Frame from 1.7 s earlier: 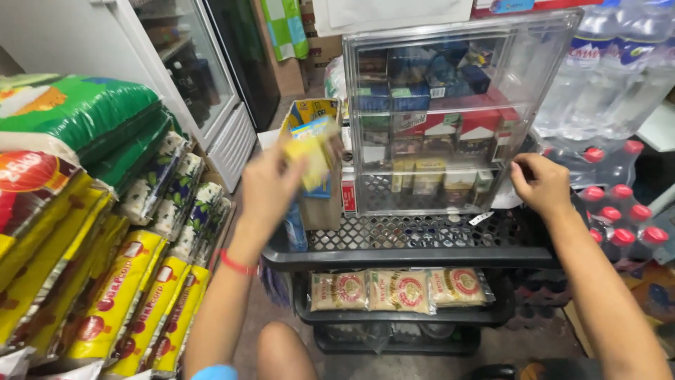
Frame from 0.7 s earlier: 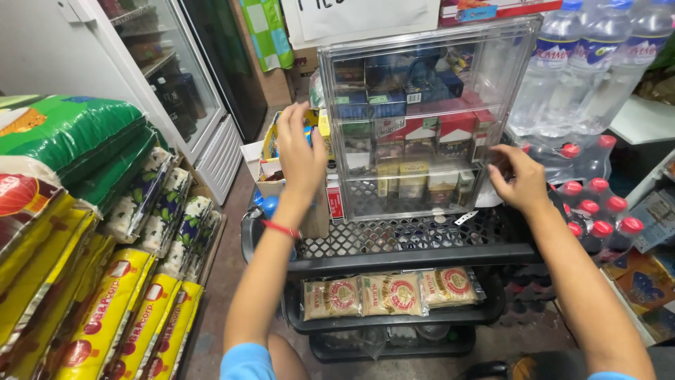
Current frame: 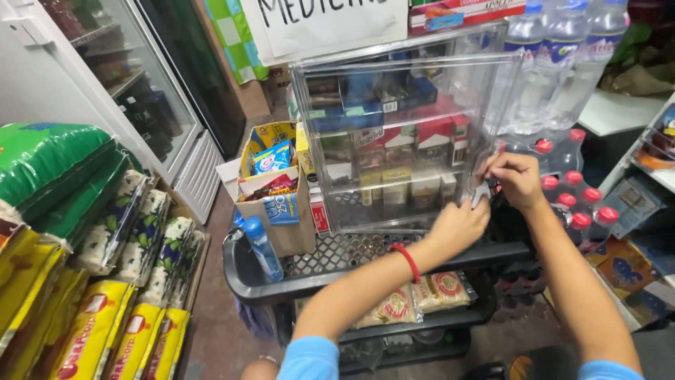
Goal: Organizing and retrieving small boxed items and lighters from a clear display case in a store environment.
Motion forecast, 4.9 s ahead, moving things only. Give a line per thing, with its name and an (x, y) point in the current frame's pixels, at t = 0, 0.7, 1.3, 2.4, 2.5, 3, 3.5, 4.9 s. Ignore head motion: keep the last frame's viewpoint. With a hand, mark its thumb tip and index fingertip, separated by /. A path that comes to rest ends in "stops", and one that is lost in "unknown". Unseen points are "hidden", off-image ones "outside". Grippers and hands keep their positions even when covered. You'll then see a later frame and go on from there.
clear display case door: (399, 148) (417, 154) (430, 147) stops
left hand: (478, 216)/(485, 210) (505, 237)/(490, 236) (491, 238)/(489, 241) (491, 238)/(490, 239) (491, 237)/(490, 238) (491, 238)/(488, 240) (490, 236)/(488, 239) (486, 232)/(485, 235)
right hand: (492, 171)/(484, 177) (415, 114)/(403, 100) (380, 81)/(371, 62) (376, 97)/(355, 54) (378, 106)/(354, 61) (344, 87)/(343, 73) (371, 70)/(372, 65) (389, 71)/(404, 68)

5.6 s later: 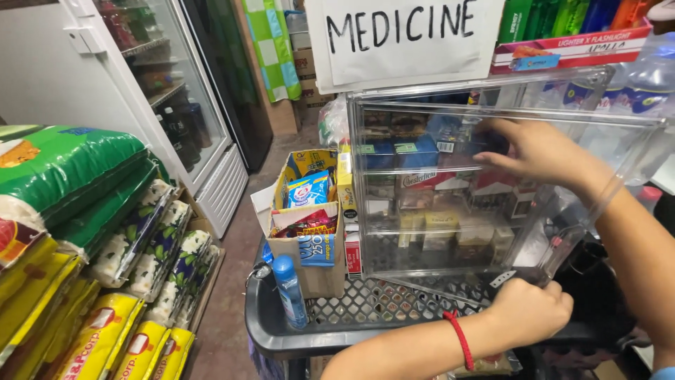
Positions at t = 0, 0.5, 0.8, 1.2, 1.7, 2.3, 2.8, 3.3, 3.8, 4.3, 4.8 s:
blue and black cigarette pack: (487, 139) (533, 212) (550, 243) (575, 291) stops
blue cigarette pack with green sticker: (416, 153) (416, 153) (416, 153) (416, 153) (452, 142) (452, 131) (447, 130) hidden hidden hidden hidden
dark blue cigarette pack with green sticker: (374, 154) (374, 154) (374, 154) (374, 154) (374, 154) (374, 154) (374, 154) (376, 155) (398, 150) (502, 135) (535, 105)
left hand: (554, 304)/(552, 308) (552, 305)/(551, 309) (556, 309)/(553, 309) (556, 311)/(552, 311) (558, 311)/(553, 311) (560, 316)/(553, 312) stops
right hand: (477, 160)/(478, 131) (559, 209)/(546, 195) (550, 297)/(527, 281) (466, 181)/(460, 145) (456, 154)/(449, 127) (490, 120)/(495, 111) (474, 107)/(510, 75) (404, 185)/(379, 142) (417, 190)/(407, 148) (535, 121)/(530, 104) (546, 111)/(566, 100)

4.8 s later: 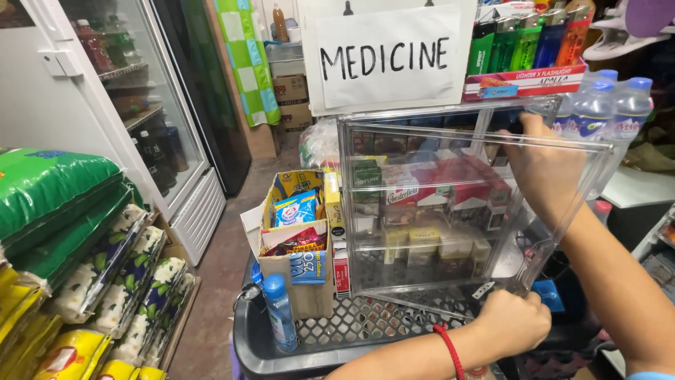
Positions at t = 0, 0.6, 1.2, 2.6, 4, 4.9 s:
right hand: (510, 132)/(525, 123) (505, 147)/(508, 133) (492, 159)/(490, 164) (423, 154)/(414, 132) (383, 141)/(388, 140) (506, 189)/(484, 174)

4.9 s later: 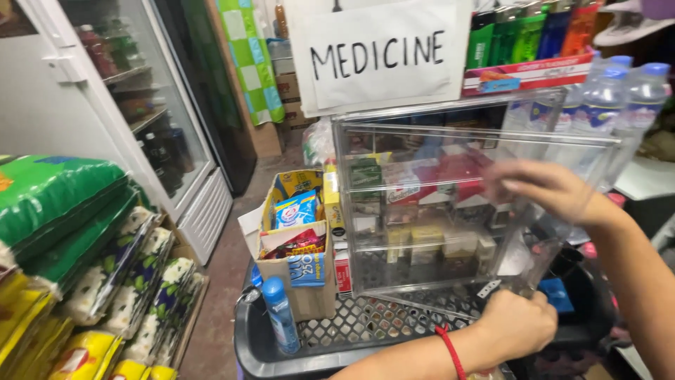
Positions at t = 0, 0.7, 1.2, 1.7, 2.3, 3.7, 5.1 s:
clear display case door: (467, 210) (455, 217) (453, 221) (458, 217) (460, 217) (465, 214) (458, 224)
blue and black cigarette pack: (556, 296) (580, 261) (601, 230) (506, 144) (486, 125) (470, 131) (483, 143)
left hand: (547, 319)/(541, 317) (546, 322)/(537, 318) (546, 321)/(534, 318) (545, 322)/(538, 319) (546, 321)/(539, 320) (543, 320)/(539, 320) (545, 302)/(539, 295)
right hand: (506, 187)/(483, 171) (556, 318)/(519, 281) (588, 252)/(589, 203) (510, 141)/(519, 121) (456, 154)/(500, 101) (472, 139)/(462, 105) (574, 170)/(557, 165)

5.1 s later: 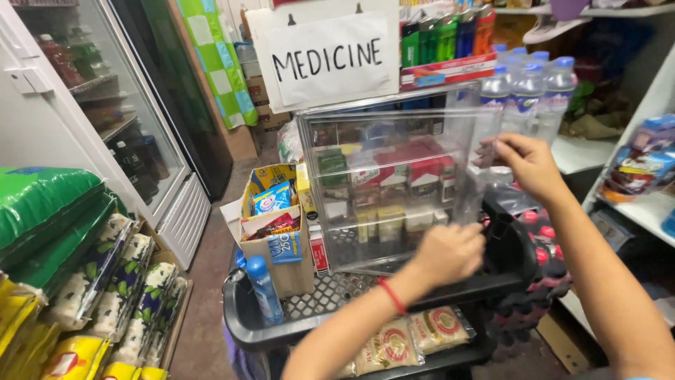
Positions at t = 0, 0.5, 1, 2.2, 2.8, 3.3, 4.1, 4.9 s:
clear display case door: (401, 192) (451, 275) (421, 245) (419, 237) stops
red display box of lighters and matches: (447, 55) (447, 55) (447, 55) (464, 54) (560, 96) (417, 254) (394, 268) (393, 271)
orange lighter: (484, 31) (484, 31) (484, 31) (510, 30) (648, 77) (465, 258) (432, 290) (432, 293)
left hand: (480, 253)/(475, 248) (344, 145)/(345, 118) (344, 150)/(343, 120) (362, 165)/(369, 122) (383, 180)/(371, 133) (373, 246)/(382, 244) (363, 266)/(344, 253) (365, 266)/(346, 251)
right hand: (492, 145)/(481, 143) (497, 138)/(499, 119) (477, 127)/(485, 115) (502, 40)/(503, 31) (621, 99)/(614, 85) (459, 268)/(466, 251) (422, 305)/(430, 276) (417, 313)/(430, 281)

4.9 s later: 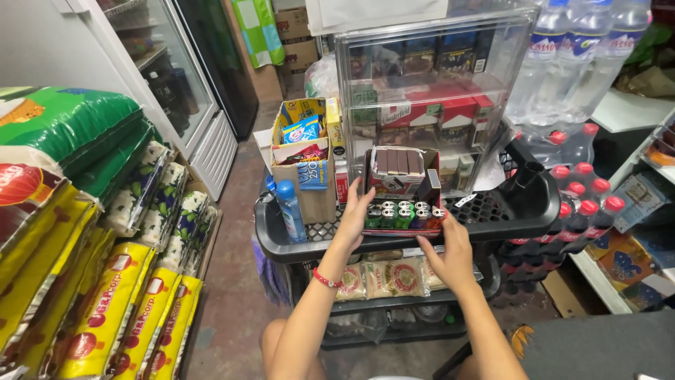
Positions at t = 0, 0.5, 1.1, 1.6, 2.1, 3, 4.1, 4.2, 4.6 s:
orange lighter: (436, 218) (466, 175) (465, 186) (469, 191) (467, 188) (442, 207) (435, 211) stops
right hand: (419, 235)/(435, 208) (479, 167)/(475, 160) (473, 164)/(453, 184) (481, 167)/(459, 188) (478, 169)/(461, 178) (440, 204)/(445, 189) (430, 217)/(433, 203) (429, 218)/(433, 204) (432, 223)/(435, 211)

